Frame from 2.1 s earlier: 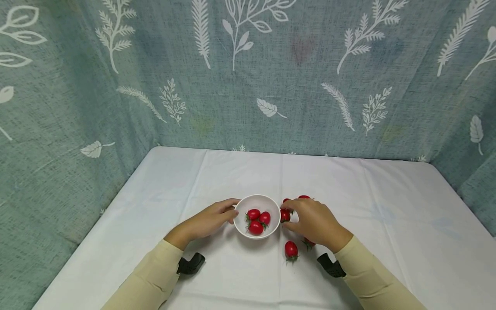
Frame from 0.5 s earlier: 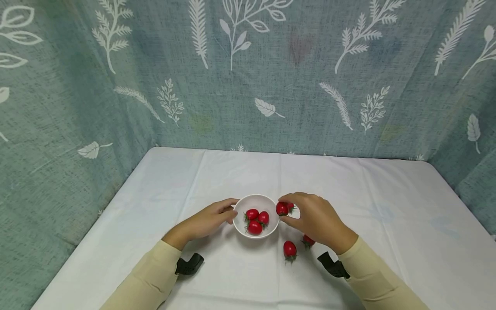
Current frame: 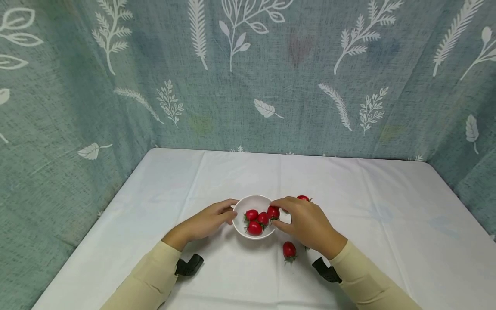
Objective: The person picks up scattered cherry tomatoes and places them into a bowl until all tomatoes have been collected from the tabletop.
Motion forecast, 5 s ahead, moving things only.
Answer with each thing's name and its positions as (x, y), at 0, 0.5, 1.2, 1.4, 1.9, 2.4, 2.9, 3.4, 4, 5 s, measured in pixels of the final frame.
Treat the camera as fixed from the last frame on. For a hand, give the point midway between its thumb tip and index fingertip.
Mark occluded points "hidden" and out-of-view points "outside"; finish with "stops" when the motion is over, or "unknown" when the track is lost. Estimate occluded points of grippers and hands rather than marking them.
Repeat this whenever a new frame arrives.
red cherry tomato: (273, 212) (270, 214) (270, 217) (270, 218) (270, 218) (270, 219) (270, 219) (268, 225) stops
right hand: (262, 214) (260, 216) (259, 218) (259, 219) (259, 219) (260, 220) (259, 219) (261, 217) (270, 209) (275, 209)

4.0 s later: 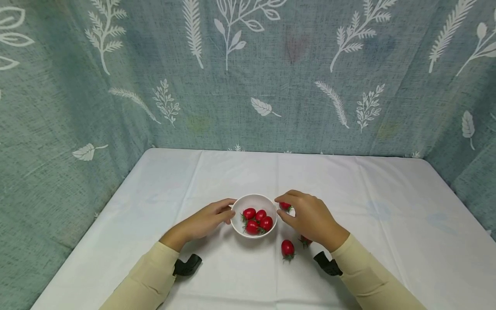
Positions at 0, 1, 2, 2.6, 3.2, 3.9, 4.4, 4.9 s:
right hand: (267, 208) (273, 208) (274, 210) (275, 217) (274, 217) (270, 213) stops

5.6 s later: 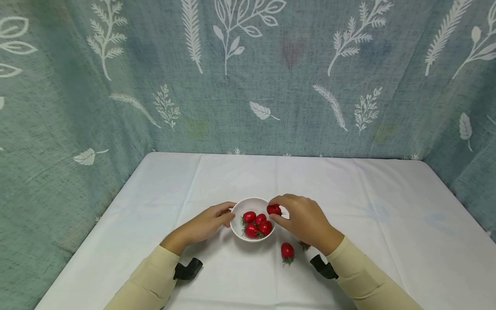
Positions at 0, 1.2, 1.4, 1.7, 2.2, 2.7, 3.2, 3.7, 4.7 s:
red cherry tomato: (274, 209) (260, 216) stops
right hand: (261, 212) (247, 218) (248, 218) (249, 218) (261, 210) (277, 206) (285, 204) (290, 204) (293, 207)

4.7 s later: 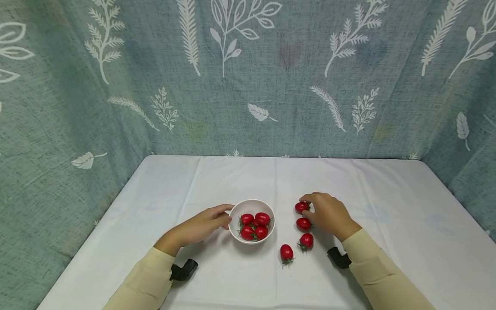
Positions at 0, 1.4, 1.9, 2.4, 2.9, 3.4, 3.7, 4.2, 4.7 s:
red cherry tomato: (302, 208) (287, 205) (275, 214) (270, 221) (266, 223) stops
right hand: (292, 208) (277, 206) (265, 216) (259, 220) stops

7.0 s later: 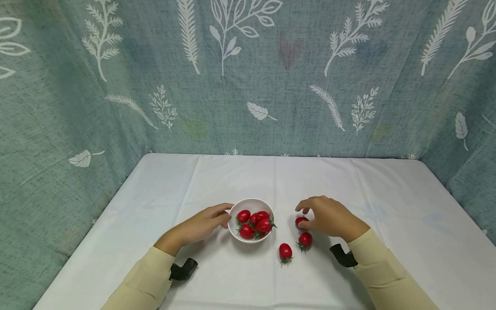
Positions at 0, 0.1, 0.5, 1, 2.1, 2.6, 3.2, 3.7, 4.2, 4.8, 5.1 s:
red cherry tomato: (301, 222) (301, 222) (302, 221) (299, 220) (292, 216) (288, 216) (283, 216) (282, 215) (276, 213) (268, 217) (266, 217)
right hand: (289, 220) (290, 220) (291, 221) (289, 222) (283, 220) (279, 219) (273, 219) (272, 217) (266, 215) (257, 217) (256, 218)

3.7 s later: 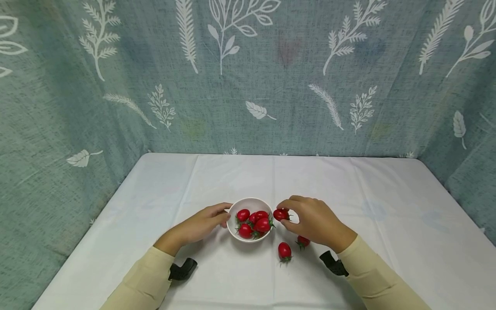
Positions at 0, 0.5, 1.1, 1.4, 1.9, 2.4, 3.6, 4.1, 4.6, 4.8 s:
red cherry tomato: (281, 214) (275, 213) (267, 216) (265, 217) (262, 222) stops
right hand: (271, 217) (265, 214) (256, 217) (254, 218) (251, 223) (249, 223) (278, 228) (290, 235) (295, 241) (295, 242)

